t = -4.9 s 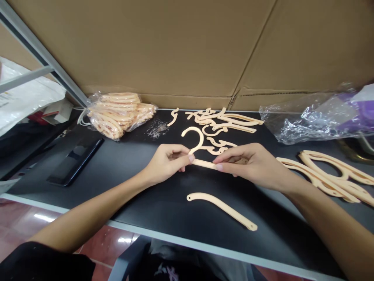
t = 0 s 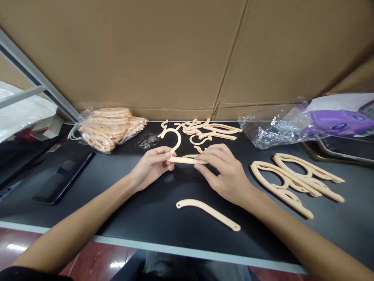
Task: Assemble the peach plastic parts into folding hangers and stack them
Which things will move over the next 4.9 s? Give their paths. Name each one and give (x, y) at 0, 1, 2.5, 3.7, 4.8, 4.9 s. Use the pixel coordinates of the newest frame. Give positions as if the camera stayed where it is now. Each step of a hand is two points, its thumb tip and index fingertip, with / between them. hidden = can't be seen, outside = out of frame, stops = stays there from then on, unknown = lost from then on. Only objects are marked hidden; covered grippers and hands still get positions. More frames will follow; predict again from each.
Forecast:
peach plastic hanger hook: (176, 136) (182, 139) (194, 175) (195, 165) (181, 145) (181, 145)
peach plastic hanger arm: (189, 160) (194, 162) (207, 182) (203, 182) (197, 169) (199, 169)
left hand: (174, 155)/(176, 158) (177, 158)/(177, 159) (186, 182)/(198, 181) (185, 175)/(188, 175) (181, 164)/(179, 164) (183, 167)/(180, 167)
right hand: (199, 165)/(195, 162) (199, 167)/(201, 168) (195, 179)/(197, 190) (199, 172)/(203, 185) (202, 161)/(203, 163) (203, 160)/(203, 163)

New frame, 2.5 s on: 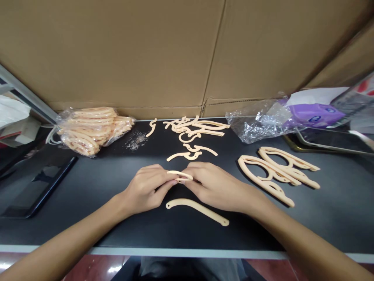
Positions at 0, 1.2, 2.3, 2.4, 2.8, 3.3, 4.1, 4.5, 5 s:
peach plastic hanger hook: (182, 174) (183, 164) (168, 145) (169, 144) (170, 157) (182, 168) (186, 171) (182, 175) (177, 199)
peach plastic hanger arm: (196, 180) (192, 180) (186, 168) (188, 168) (197, 169) (194, 182) (195, 192) (195, 187) (192, 189)
left hand: (175, 182)/(187, 181) (174, 175)/(177, 175) (169, 164)/(167, 164) (171, 167)/(169, 167) (168, 168)/(170, 170) (172, 181)/(177, 180) (178, 188)/(182, 189) (175, 188)/(182, 187) (173, 188)/(181, 191)
right hand: (184, 178)/(187, 190) (188, 171)/(192, 184) (191, 160)/(191, 162) (192, 158)/(192, 161) (202, 141)/(197, 158) (183, 181)/(185, 191) (185, 185)/(199, 200) (184, 183)/(194, 194) (184, 184)/(196, 196)

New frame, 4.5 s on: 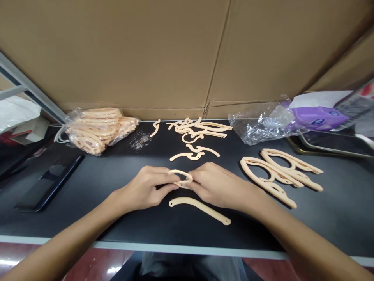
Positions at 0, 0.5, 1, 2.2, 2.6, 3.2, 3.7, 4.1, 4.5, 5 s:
peach plastic hanger hook: (185, 174) (180, 197) (175, 147) (174, 147) (165, 156) (177, 158) (177, 144) (178, 151) (178, 159) (180, 165)
peach plastic hanger arm: (198, 186) (194, 188) (201, 175) (203, 155) (198, 153) (201, 181) (194, 183) (193, 179) (195, 180) (194, 182)
left hand: (177, 186)/(184, 185) (176, 186)/(183, 189) (177, 170)/(175, 169) (178, 172)/(177, 169) (174, 164)/(170, 161) (177, 170)/(175, 169) (178, 171)/(177, 168) (177, 171)/(178, 171) (173, 173)/(180, 173) (172, 177)/(180, 178)
right hand: (186, 182)/(196, 192) (187, 183)/(198, 195) (191, 151)/(190, 170) (202, 142)/(204, 147) (193, 148)/(194, 153) (193, 156)/(194, 181) (183, 177)/(185, 189) (190, 175)/(190, 187) (188, 175)/(196, 190) (192, 178)/(198, 191)

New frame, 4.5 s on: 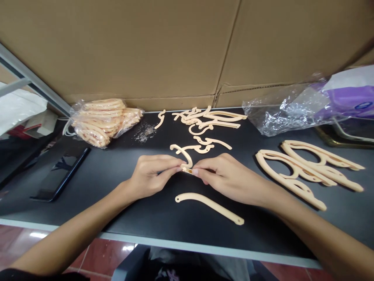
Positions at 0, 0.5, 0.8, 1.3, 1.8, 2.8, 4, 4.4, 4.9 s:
peach plastic hanger hook: (185, 153) (187, 159) (195, 163) (194, 163) (188, 131) (147, 111) (180, 138) (184, 151) (184, 153)
peach plastic hanger arm: (203, 176) (202, 177) (202, 181) (204, 180) (198, 175) (136, 149) (160, 168) (163, 172) (166, 171)
peach plastic hanger arm: (211, 204) (211, 204) (211, 204) (211, 204) (211, 204) (211, 204) (217, 183) (214, 186) (207, 183)
left hand: (179, 167)/(186, 168) (177, 172)/(187, 173) (179, 175)/(190, 177) (182, 177)/(191, 176) (184, 163)/(185, 162) (162, 144)/(162, 142) (180, 165)/(183, 172) (181, 174)/(185, 177) (184, 175)/(188, 175)
right hand: (195, 170)/(204, 186) (200, 173)/(207, 187) (208, 178)/(208, 187) (197, 175)/(215, 189) (193, 176)/(205, 187) (190, 189)/(187, 177) (190, 169)/(202, 182) (192, 174)/(201, 187) (195, 174)/(209, 186)

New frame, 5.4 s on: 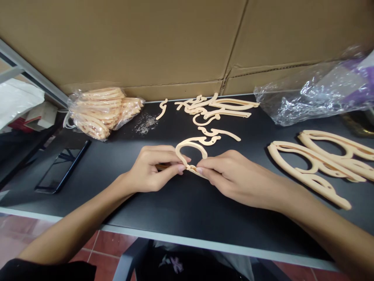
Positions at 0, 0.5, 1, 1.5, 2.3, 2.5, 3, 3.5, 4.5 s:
peach plastic hanger hook: (187, 144) (185, 148) (185, 152) (187, 156) (193, 150) (193, 155) (195, 150) (193, 160) (182, 120)
peach plastic hanger arm: (212, 179) (211, 181) (211, 182) (209, 185) (210, 186) (211, 184) (215, 183) (217, 176) (212, 163)
left hand: (185, 168)/(189, 170) (188, 171)/(189, 175) (186, 171)/(190, 176) (186, 178)/(190, 182) (189, 177)/(193, 180) (190, 177)/(194, 179) (191, 180)/(193, 183) (189, 172)/(195, 171) (182, 156)/(186, 146)
right hand: (200, 171)/(215, 183) (201, 173)/(215, 187) (202, 175)/(216, 187) (201, 179)/(214, 193) (199, 176)/(212, 192) (197, 181)/(216, 193) (198, 182)/(220, 194) (201, 172)/(206, 176) (200, 157)/(197, 163)

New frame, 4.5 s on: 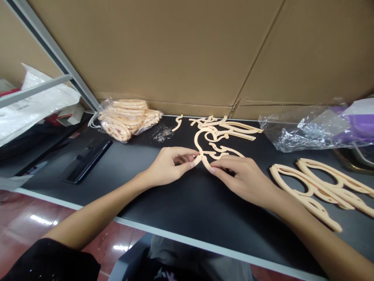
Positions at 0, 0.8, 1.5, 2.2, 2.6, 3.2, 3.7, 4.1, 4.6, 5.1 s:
peach plastic hanger hook: (200, 133) (196, 158) (193, 160) (188, 145) (186, 142) (179, 139) (176, 140) stops
peach plastic hanger arm: (180, 165) (176, 182) (173, 184) (169, 164) (165, 160) (157, 160) (154, 159) stops
peach plastic hanger arm: (221, 175) (226, 201) (225, 199) (214, 173) (209, 173) (203, 169) stops
small peach plastic hanger clip: (213, 155) (213, 155) (207, 152) (211, 149) (212, 148) (214, 153) (217, 150) (222, 154) stops
left hand: (197, 164)/(201, 156) (198, 180)/(197, 182) (187, 158)/(193, 150) (190, 167)/(199, 166) (186, 161)/(195, 160) (185, 159)/(196, 158) (195, 173)/(205, 169) (193, 170)/(202, 168) stops
right hand: (212, 167)/(208, 172) (208, 183)/(215, 193) (220, 156)/(215, 156) (222, 153)/(218, 156) (224, 156)/(210, 154) (217, 157)/(213, 155) (220, 159)/(215, 156) (233, 152)/(224, 151) (230, 160)/(217, 158) (227, 159)/(217, 159)

